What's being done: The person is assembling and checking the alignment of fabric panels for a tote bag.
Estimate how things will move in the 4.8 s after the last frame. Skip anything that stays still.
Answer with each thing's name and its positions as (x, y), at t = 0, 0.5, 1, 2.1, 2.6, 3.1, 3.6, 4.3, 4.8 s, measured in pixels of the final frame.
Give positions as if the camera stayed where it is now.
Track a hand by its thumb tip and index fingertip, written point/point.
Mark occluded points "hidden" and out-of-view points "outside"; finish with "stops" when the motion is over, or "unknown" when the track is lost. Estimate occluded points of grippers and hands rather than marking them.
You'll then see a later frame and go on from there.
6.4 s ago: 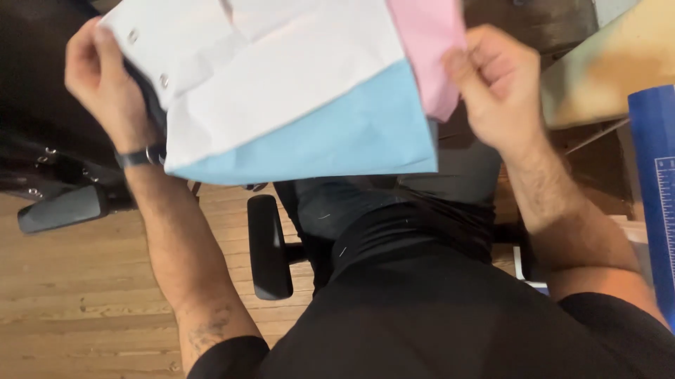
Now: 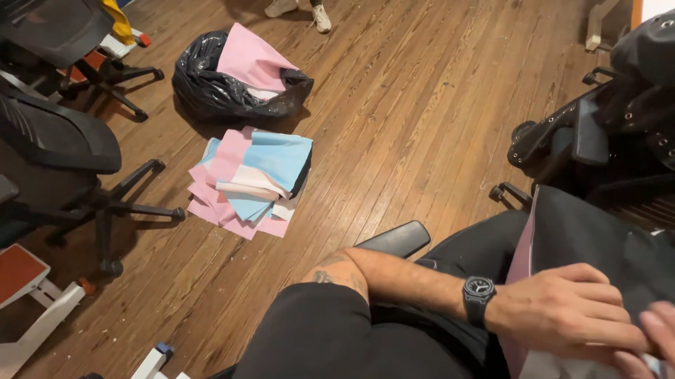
pink, white, blue and black tote bag with printed logos: (591, 268) (607, 302) (631, 331) outside (614, 294) (601, 290) (596, 289) (630, 298) (633, 293)
left hand: (616, 350)/(646, 339) (586, 347)/(580, 296) (573, 297)/(556, 299) (617, 289)/(652, 293) (564, 242)/(585, 248) (573, 248)/(606, 256) (571, 254)/(604, 260) (573, 252)/(592, 247) (588, 261)/(591, 249)

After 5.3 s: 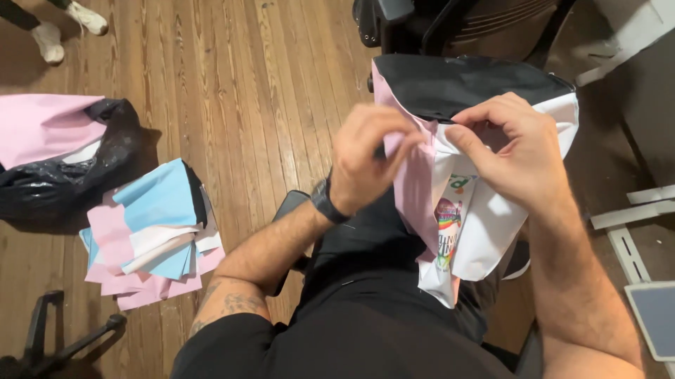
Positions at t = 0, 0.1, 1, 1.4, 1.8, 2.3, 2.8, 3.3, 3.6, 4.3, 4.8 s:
pink, white, blue and black tote bag with printed logos: (454, 158) (454, 165) (451, 162) (477, 175) (484, 163) (501, 169) (506, 195) (487, 190) (474, 192) (502, 209) (490, 188)
left hand: (426, 149)/(411, 134) (435, 163)/(415, 145) (424, 170)/(390, 177) (448, 177)/(429, 185) (437, 141)/(447, 123) (454, 160)/(459, 158) (467, 183)/(467, 177) (455, 160)/(474, 152) (435, 59)/(427, 61) (420, 117)/(420, 106) (401, 127)/(397, 133)
right hand: (449, 138)/(455, 128) (448, 130)/(455, 122) (457, 108)/(461, 104) (481, 110)/(485, 109) (493, 133)/(495, 130) (511, 180)/(524, 163) (500, 193)/(501, 186) (483, 248)/(490, 253) (410, 307)/(398, 299) (530, 170)/(529, 135) (543, 198)/(538, 162)

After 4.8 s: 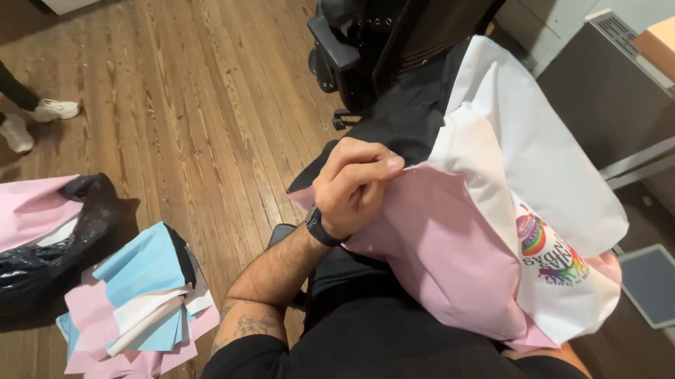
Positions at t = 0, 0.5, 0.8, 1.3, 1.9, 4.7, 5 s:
pink, white, blue and black tote bag with printed logos: (475, 200) (487, 198) (489, 206) (477, 190) (479, 188) (434, 238) (469, 220)
left hand: (393, 158)/(392, 162) (432, 149)/(437, 126) (426, 194)/(447, 143) (272, 99)/(251, 68) (378, 165)/(374, 159) (466, 173)/(424, 154) (480, 149)/(470, 145)
right hand: (522, 203)/(509, 172) (570, 245)/(557, 216) (583, 257)/(568, 229) (604, 250)/(586, 225) (647, 262)/(624, 239) unknown

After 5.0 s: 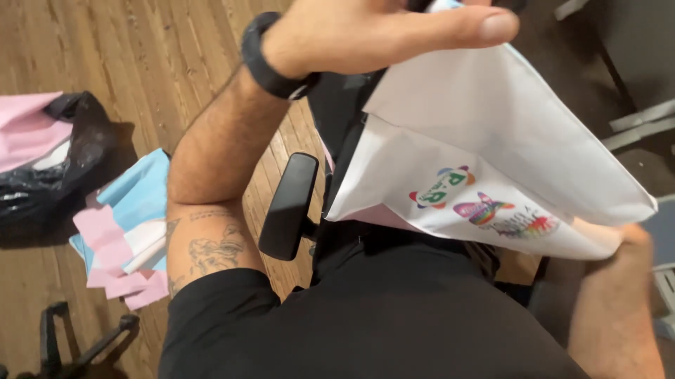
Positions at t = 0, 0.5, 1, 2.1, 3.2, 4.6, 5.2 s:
pink, white, blue and black tote bag with printed logos: (469, 147) (534, 152) outside outside outside outside outside
left hand: (487, 36)/(474, 35) outside outside outside outside outside outside
right hand: outside/(648, 212) outside outside outside outside outside outside

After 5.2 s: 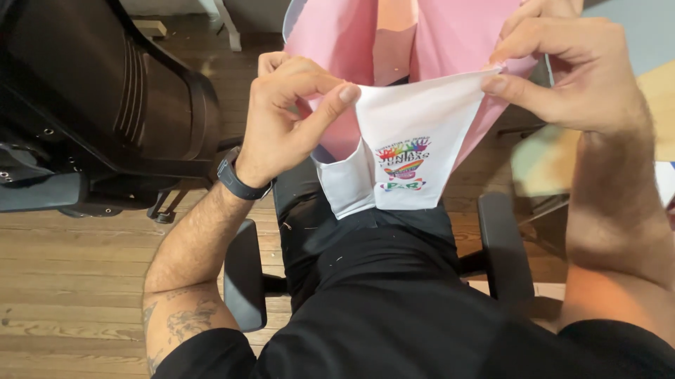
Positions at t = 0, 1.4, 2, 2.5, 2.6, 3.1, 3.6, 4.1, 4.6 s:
left hand: (352, 97)/(349, 102) (369, 118)/(361, 90) (364, 112)/(358, 106) (369, 115)/(353, 105) (371, 122)/(355, 112) (361, 96)/(360, 93) (358, 63)/(358, 62) (357, 97)/(368, 67) (357, 96)/(359, 84)
right hand: (489, 85)/(498, 65) (484, 90)/(499, 78) (509, 98)/(507, 92) (509, 93)/(508, 84) (501, 83)/(506, 83) (498, 63)/(511, 63) (503, 41)/(509, 50) (504, 57)/(505, 58) (515, 61)/(516, 56)

